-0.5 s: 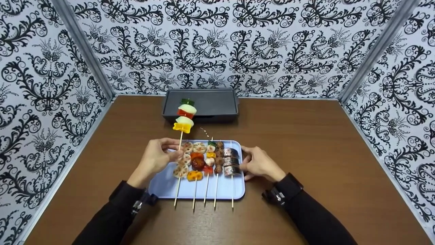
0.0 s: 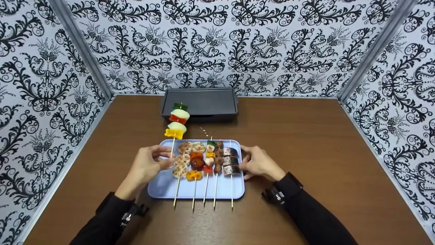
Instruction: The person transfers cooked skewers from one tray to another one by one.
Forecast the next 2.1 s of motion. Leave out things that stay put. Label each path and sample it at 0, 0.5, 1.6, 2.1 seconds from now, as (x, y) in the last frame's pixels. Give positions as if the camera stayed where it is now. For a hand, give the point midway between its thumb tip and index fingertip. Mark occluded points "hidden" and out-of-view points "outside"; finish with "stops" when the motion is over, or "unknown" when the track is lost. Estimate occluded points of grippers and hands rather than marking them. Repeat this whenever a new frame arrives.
vegetable skewer with peppers and onion: (177, 129) (171, 139) (165, 155) (163, 160)
left hand: (174, 159) (169, 170) (162, 185) (159, 191)

